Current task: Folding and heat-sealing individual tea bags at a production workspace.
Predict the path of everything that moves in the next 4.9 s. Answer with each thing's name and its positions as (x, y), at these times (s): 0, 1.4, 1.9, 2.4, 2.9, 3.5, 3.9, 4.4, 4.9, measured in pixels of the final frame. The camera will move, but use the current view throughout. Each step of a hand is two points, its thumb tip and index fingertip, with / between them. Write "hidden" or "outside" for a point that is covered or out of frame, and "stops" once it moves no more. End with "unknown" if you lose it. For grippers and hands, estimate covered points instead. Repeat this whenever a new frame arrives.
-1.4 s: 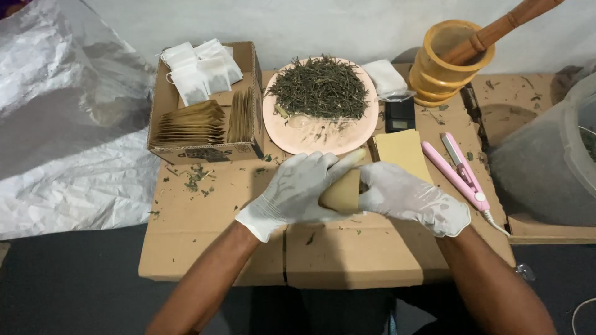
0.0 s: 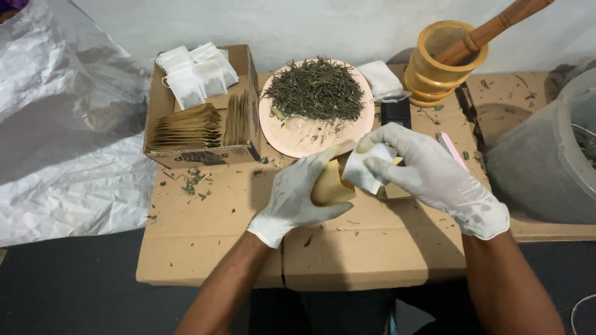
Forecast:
kraft paper pouch: (332, 185) (320, 168) (320, 171) (315, 171) (312, 169) (313, 156) (319, 162) (307, 170) (315, 176)
white tea bag: (366, 168) (337, 144) (334, 151) (323, 157) (321, 157) hidden hidden hidden hidden
left hand: (349, 204)/(344, 147) (347, 191)/(321, 142) (345, 192)/(315, 139) (341, 190)/(308, 133) (336, 185)/(306, 133) (316, 168)/(269, 118) (306, 157)/(316, 165) (310, 162)/(316, 164) (312, 168)/(321, 161)
right hand: (372, 161)/(362, 151) (338, 149)/(347, 101) (332, 156)/(335, 157) (329, 160)/(326, 156) (322, 165)/(315, 169) (332, 160)/(326, 169) (340, 165)/(336, 179) (322, 196)/(300, 189) (323, 200)/(307, 188)

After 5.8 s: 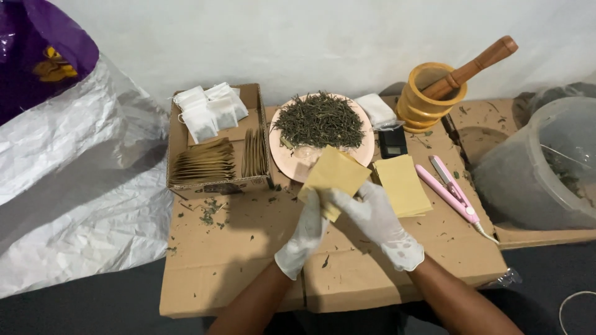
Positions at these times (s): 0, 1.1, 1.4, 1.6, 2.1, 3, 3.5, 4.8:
kraft paper pouch: (334, 179) (342, 213) (344, 219) (341, 221) (346, 222) (349, 200) (351, 201) (356, 220)
pink flat iron sealer: (450, 190) (450, 190) (450, 190) (450, 190) (450, 190) (446, 185) (452, 205) (383, 204)
left hand: (335, 187)/(347, 183) (339, 194)/(332, 198) (340, 197)/(334, 197) (339, 196)/(332, 197) (339, 196)/(339, 194) (335, 196)/(340, 195) (337, 198)/(341, 196) (345, 205)/(350, 203)
right hand: (324, 193)/(324, 186) (347, 206)/(368, 221) (336, 200)/(349, 216) (335, 198)/(347, 214) (353, 197)/(351, 201) (437, 194)/(455, 186) (449, 225)/(446, 204) (377, 214)/(374, 196)

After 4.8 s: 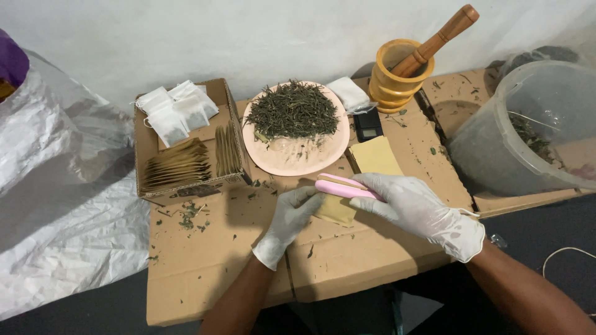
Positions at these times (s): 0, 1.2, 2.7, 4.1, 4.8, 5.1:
kraft paper pouch: (335, 208) hidden hidden hidden (324, 201) (324, 200)
pink flat iron sealer: (359, 191) (352, 193) (340, 204) (340, 202) (350, 179) (350, 176)
left hand: (323, 195)/(328, 192) (339, 206)/(346, 197) (326, 196)/(330, 191) (327, 208)/(330, 193) (326, 201)/(325, 203) (333, 198)/(323, 207)
right hand: (352, 201)/(349, 183) (350, 206)/(336, 184) (342, 218)/(333, 199) (339, 216)/(332, 197) (347, 191)/(340, 176) (346, 187)/(340, 175)

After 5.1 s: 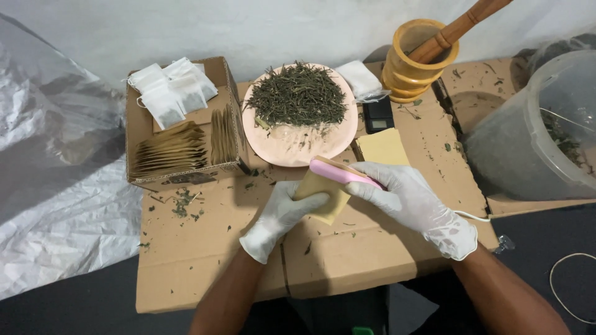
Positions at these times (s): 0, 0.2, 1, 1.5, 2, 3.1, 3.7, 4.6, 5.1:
kraft paper pouch: (323, 197) (322, 196) (321, 205) stops
pink flat iron sealer: (353, 176) (353, 177) (346, 186) (347, 185) (348, 185) (348, 186) (345, 183) stops
left hand: (333, 197)/(323, 206) (335, 206)/(323, 209) (337, 212)/(333, 209) (342, 208)/(337, 204) (344, 209)/(340, 204) (331, 201)/(332, 204) (333, 205)/(330, 204) stops
right hand: (348, 187)/(342, 171) (345, 188)/(341, 172) (340, 198)/(334, 179) (341, 198)/(334, 178) (341, 198)/(334, 178) (344, 196)/(337, 177) (338, 195)/(331, 178) stops

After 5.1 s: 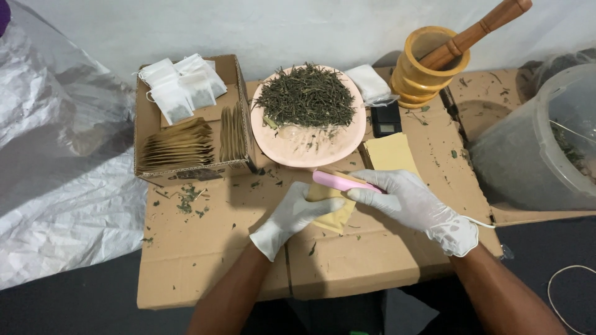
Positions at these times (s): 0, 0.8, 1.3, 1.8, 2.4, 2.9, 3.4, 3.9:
left hand: (341, 207)/(336, 206) (341, 206)/(337, 205) (339, 197)/(336, 206) stops

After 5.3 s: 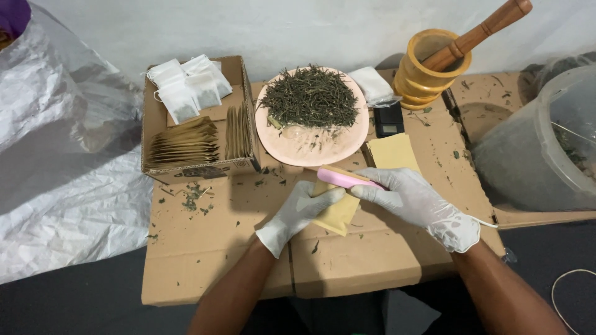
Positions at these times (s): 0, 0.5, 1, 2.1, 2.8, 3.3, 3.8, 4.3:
kraft paper pouch: (335, 208) (336, 210) (335, 198) (269, 172) (211, 93) (227, 107) hidden hidden
pink flat iron sealer: (358, 181) (358, 183) (421, 168) (441, 161) (451, 174) stops
left hand: (347, 192)/(340, 205) (348, 195)/(341, 204) (337, 191)/(336, 207) (259, 165)/(260, 189) (214, 97)/(208, 105) (227, 115)/(218, 92) (236, 113)/(222, 115) (224, 117)/(217, 119)
right hand: (350, 192)/(345, 179) (350, 195)/(346, 183) (424, 182)/(414, 156) (428, 165)/(455, 165) (328, 206)/(326, 198) stops

